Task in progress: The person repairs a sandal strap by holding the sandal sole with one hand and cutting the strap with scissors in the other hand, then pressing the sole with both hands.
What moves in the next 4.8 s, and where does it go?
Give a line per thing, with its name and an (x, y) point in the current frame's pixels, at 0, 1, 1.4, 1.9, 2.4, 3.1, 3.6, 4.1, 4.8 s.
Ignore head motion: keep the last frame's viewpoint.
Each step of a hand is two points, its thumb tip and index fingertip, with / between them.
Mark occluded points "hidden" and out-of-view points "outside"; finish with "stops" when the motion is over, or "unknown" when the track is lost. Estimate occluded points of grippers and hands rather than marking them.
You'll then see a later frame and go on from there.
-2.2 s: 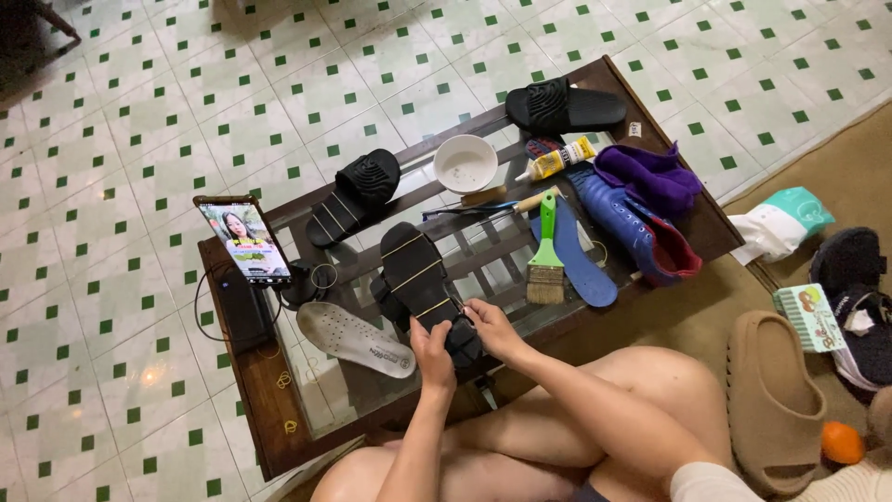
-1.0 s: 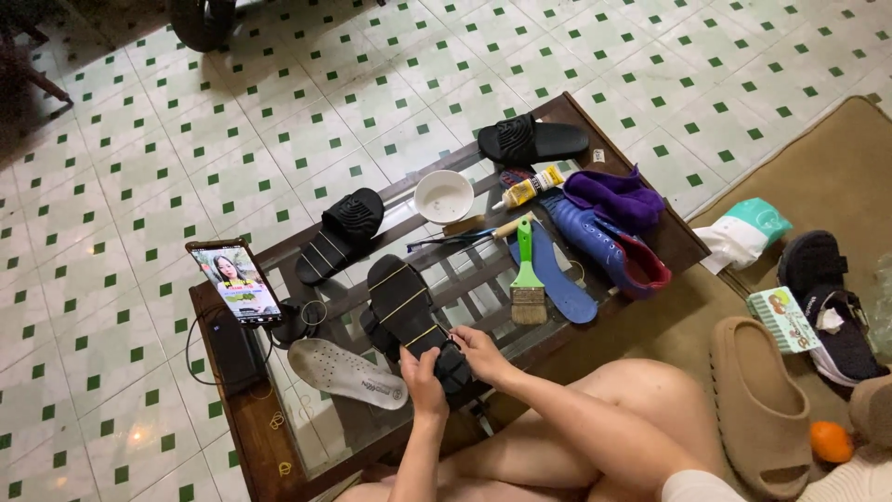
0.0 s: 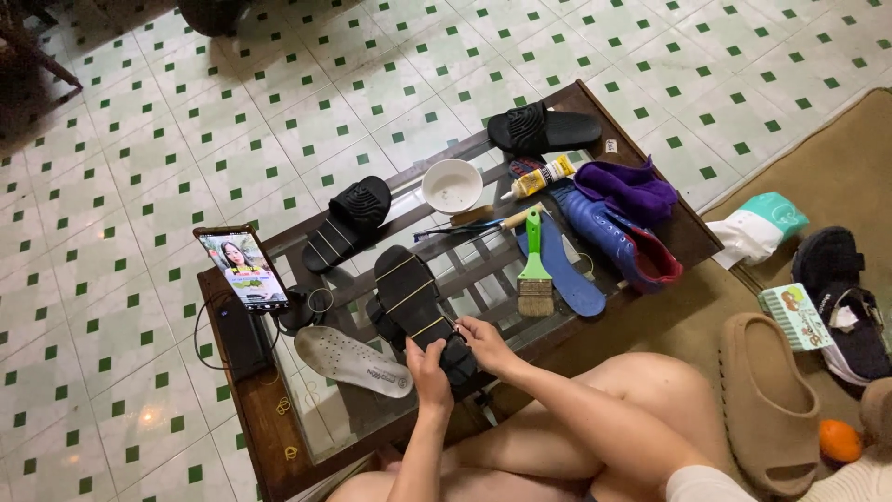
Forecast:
black sandal with rubber bands around its sole: (417, 308) (417, 309) (417, 310) (416, 309) (410, 305) (421, 293) (408, 296) (422, 294) (428, 288)
small metal scissors: (454, 322) (453, 322) (454, 324) (452, 324) hidden hidden (444, 331) (444, 340) (452, 345)
left hand: (441, 340)/(409, 321) (436, 347)/(432, 326) (437, 346)/(431, 323) (436, 344)/(433, 325) (435, 338)/(410, 314) (449, 324)/(406, 307) (430, 340)/(415, 308) (437, 338)/(416, 305) (444, 336)/(417, 309)
right hand: (461, 326)/(450, 335) (460, 328)/(453, 334) (461, 327)/(453, 333) (459, 326)/(453, 331) (459, 321)/(450, 327) (471, 291)/(466, 294) (435, 339)/(431, 336) (458, 338)/(453, 340) (458, 331)/(463, 330)

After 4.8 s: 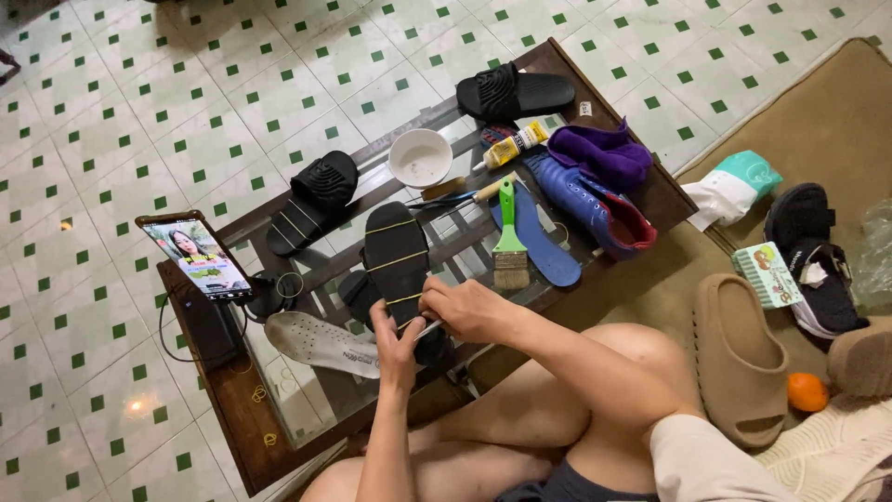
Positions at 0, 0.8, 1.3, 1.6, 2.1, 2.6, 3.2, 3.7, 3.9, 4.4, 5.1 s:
black sandal with rubber bands around its sole: (400, 272) (409, 279) (403, 291) (396, 293) (394, 294) (402, 287) (402, 288) (414, 291) (416, 292) (410, 295) (404, 284)
small metal scissors: (428, 328) (430, 341) (430, 349) (426, 356) (427, 355) (430, 351) (431, 347) (432, 337) (432, 337) (430, 344) (426, 333)
left hand: (419, 319)/(391, 294) (418, 327)/(421, 320) (413, 336)/(415, 336) (408, 342)/(412, 340) (407, 350)/(412, 346) (413, 344)/(415, 340) stops
right hand: (433, 313)/(438, 311) (426, 315)/(429, 313) (425, 324)/(424, 321) (418, 329)/(415, 325) (421, 331)/(417, 334) (423, 325)/(416, 325) (437, 330)/(435, 330) (441, 337)/(433, 330) (441, 340)/(433, 333) (438, 342)/(434, 334) (438, 332)/(438, 324)

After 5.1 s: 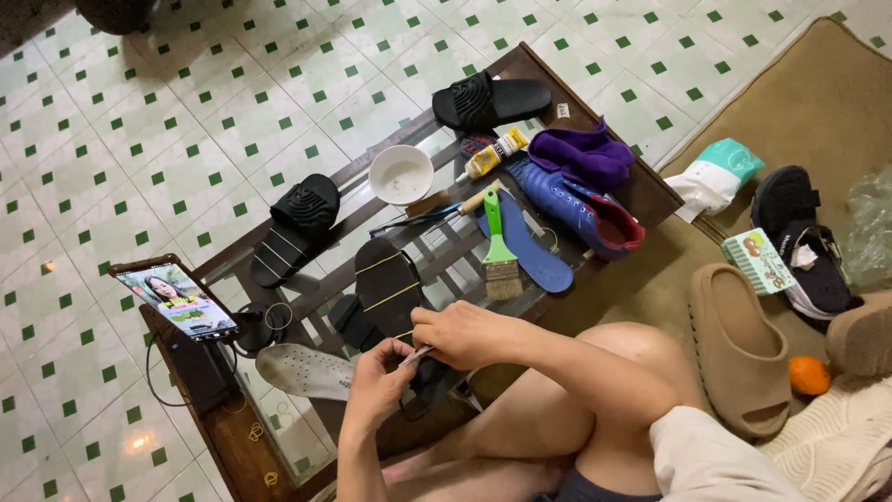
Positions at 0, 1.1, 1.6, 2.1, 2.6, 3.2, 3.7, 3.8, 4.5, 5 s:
black sandal with rubber bands around its sole: (393, 303) (398, 302) (399, 299) (390, 299) (389, 291) (382, 288) (381, 289) (384, 289) (393, 294) (405, 286)
small metal scissors: (418, 353) (426, 343) (429, 348) (431, 351) (432, 350) (434, 341) (433, 325) (436, 319) (431, 310) (432, 303)
left hand: (411, 366)/(414, 364) (419, 357)/(420, 358) (423, 359)/(422, 361) (418, 359)/(424, 353) (416, 357)/(421, 341) (417, 353)/(420, 334) (421, 348)/(422, 330) (422, 347)/(421, 329) (448, 348)/(440, 329) (453, 343)/(439, 327)
right hand: (431, 350)/(430, 342) (438, 346)/(437, 338) (441, 345)/(441, 339) (437, 344)/(436, 338) (433, 336)/(435, 332) (429, 335)/(435, 326) (438, 331)/(435, 322) (433, 330)/(435, 323) (449, 324)/(446, 321) (452, 321)/(451, 320)

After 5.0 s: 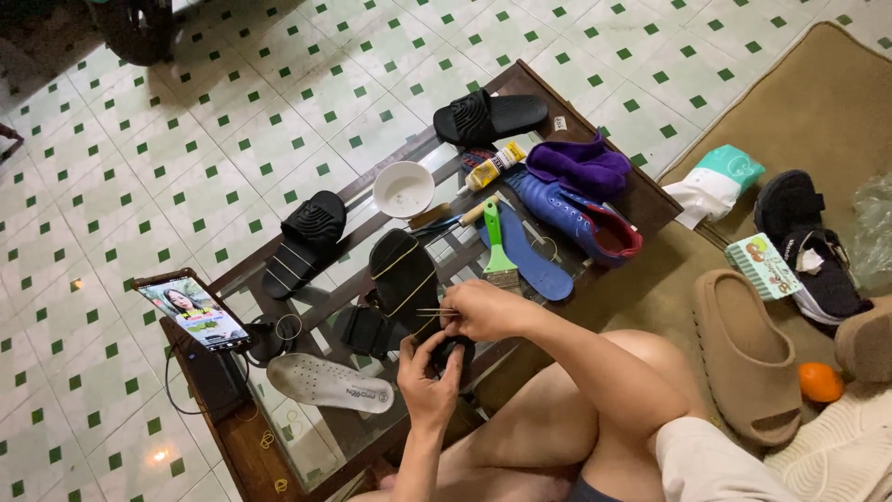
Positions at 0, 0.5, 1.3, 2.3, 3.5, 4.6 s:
black sandal with rubber bands around its sole: (411, 294) (400, 290) (396, 290) (393, 292) (388, 295) (408, 295)
small metal scissors: (438, 311) (432, 310) (427, 320) (429, 330) (434, 338) (422, 362)
left hand: (459, 350)/(445, 334) (449, 350)/(421, 340) (443, 349)/(407, 339) (446, 351)/(409, 339) (442, 357)/(407, 342) (452, 361)/(416, 343)
right hand: (457, 328)/(456, 327) (448, 335)/(447, 329) (436, 328)/(441, 325) (440, 333)/(433, 324) (437, 347)/(430, 331) (444, 344)/(444, 341)

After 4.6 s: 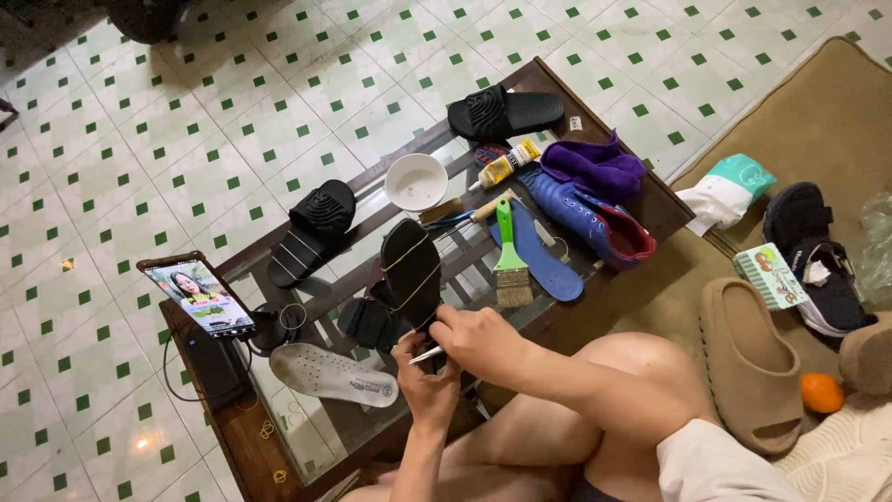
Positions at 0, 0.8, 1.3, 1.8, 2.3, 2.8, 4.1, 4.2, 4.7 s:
small metal scissors: (426, 354) (434, 339) (426, 356) (431, 350) (437, 342) (433, 355) (436, 357) (442, 349) (452, 328)
right hand: (449, 337)/(450, 334) (437, 340)/(435, 325) (440, 339)/(437, 332) (449, 342)/(431, 333) (434, 322)/(435, 318) (445, 344)/(445, 338) (447, 342)/(434, 332) (450, 332)/(435, 327) (456, 312)/(449, 312)

